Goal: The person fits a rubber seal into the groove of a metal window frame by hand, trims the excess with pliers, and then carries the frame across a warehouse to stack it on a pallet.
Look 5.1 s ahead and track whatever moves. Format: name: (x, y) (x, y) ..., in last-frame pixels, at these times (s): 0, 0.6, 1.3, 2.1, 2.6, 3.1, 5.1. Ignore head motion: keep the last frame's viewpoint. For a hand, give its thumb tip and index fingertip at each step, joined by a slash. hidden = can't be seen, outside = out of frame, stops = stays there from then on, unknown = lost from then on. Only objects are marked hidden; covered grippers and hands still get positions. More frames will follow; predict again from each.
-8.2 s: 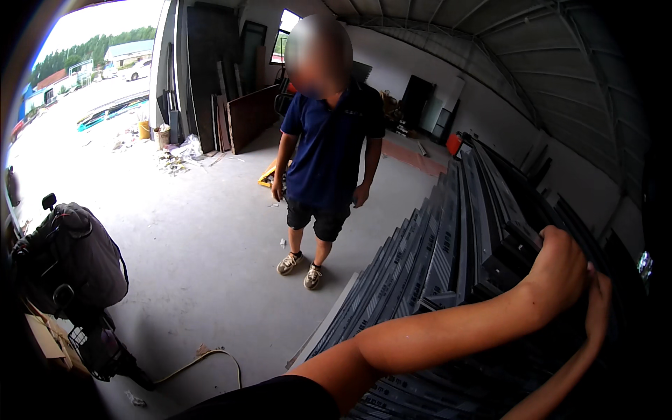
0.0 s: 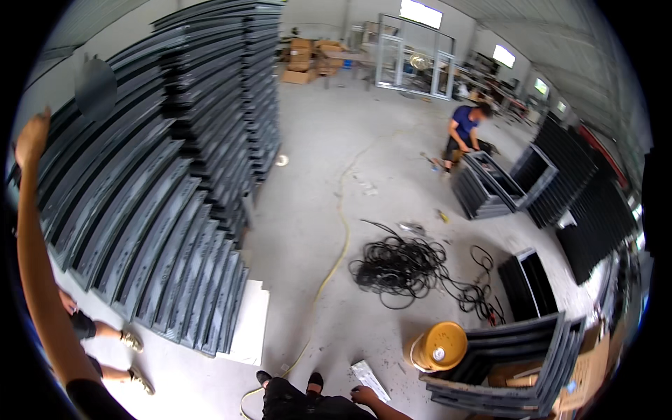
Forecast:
right hand: (351, 393)/(352, 393) (360, 388)/(364, 391) (353, 379)/(355, 382) (362, 385)/(364, 384) (323, 364)/(326, 364) (285, 357)/(288, 355) (391, 357)/(390, 360)

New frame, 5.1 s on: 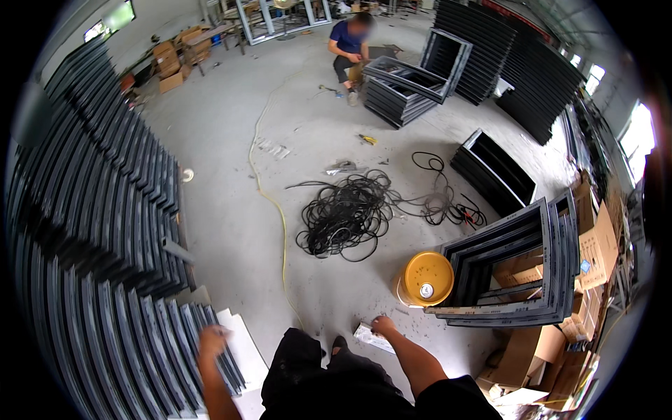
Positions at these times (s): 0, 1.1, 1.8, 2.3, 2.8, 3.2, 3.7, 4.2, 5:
red-handled cutting pliers: (465, 217) (465, 217) (465, 217) (465, 217) (465, 217) (465, 217) (465, 217) (479, 212) (470, 169)
long black rubber seal strip: (439, 203) (439, 203) (439, 203) (439, 203) (439, 203) (439, 203) (439, 203) (448, 197) (450, 181)
left hand: (228, 334)/(223, 333) (329, 195)/(327, 200) (404, 142)/(401, 141) (432, 129)/(426, 131) (434, 123)/(430, 125) (450, 130)/(446, 129) (445, 179)/(442, 180) (457, 184)/(457, 186) (469, 167)/(470, 170)
right hand: (372, 323)/(373, 325) (398, 280)/(396, 284) (444, 197)/(442, 201) (453, 168)/(456, 173) (463, 137)/(464, 144) (466, 168)/(463, 172) (461, 221)/(461, 221) (474, 213)/(475, 212) (468, 170)/(468, 171)

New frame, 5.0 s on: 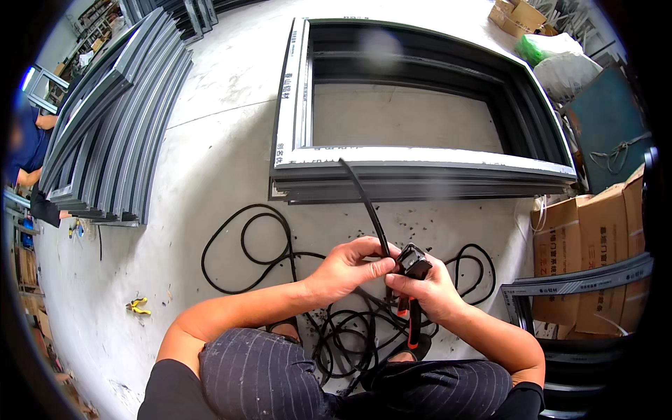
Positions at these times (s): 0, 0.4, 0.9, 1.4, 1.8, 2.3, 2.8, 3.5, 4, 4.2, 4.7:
red-handled cutting pliers: (412, 289) (427, 290) (414, 290) (402, 264) (402, 260) (403, 259) (459, 238) (462, 252) stops
long black rubber seal strip: (346, 294) (342, 290) (354, 297) (352, 298) (353, 297) (354, 300) (368, 293) (373, 297) (319, 267) (322, 269) (317, 275)
right hand: (393, 277)/(392, 268) (419, 256)/(408, 267) (405, 306)/(394, 281) (396, 282)/(399, 255) (398, 277)/(401, 248) (400, 272)/(403, 246) (462, 245)/(465, 236) (373, 323)/(375, 311) (306, 267)/(310, 253) (305, 264)/(308, 257) (285, 273)/(280, 275)

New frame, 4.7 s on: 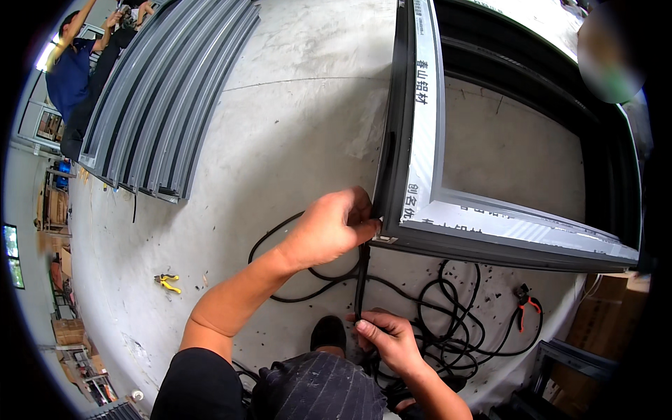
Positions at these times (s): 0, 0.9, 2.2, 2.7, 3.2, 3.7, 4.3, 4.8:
long black rubber seal strip: (383, 304) (380, 308) (386, 314) (391, 323) (397, 327) (409, 324) (419, 318) (387, 309)
dark grey metal window frame with white film: (520, 136) (523, 131) (529, 126) (533, 128) (526, 134) (526, 129) (508, 118) (465, 105)
left hand: (377, 227)/(365, 220) (381, 217)/(381, 226) (385, 202)/(388, 215) (376, 245)/(382, 258) (381, 258)/(385, 267) (395, 262)/(399, 264) (339, 191)/(350, 200) (283, 73)/(285, 86)
right hand: (360, 324)/(350, 319) (360, 327)/(352, 324) (427, 321)/(433, 307) (452, 286)/(448, 272) (454, 287)/(444, 267) (493, 306)/(487, 290) (582, 219)/(584, 223) (541, 271)/(536, 228)

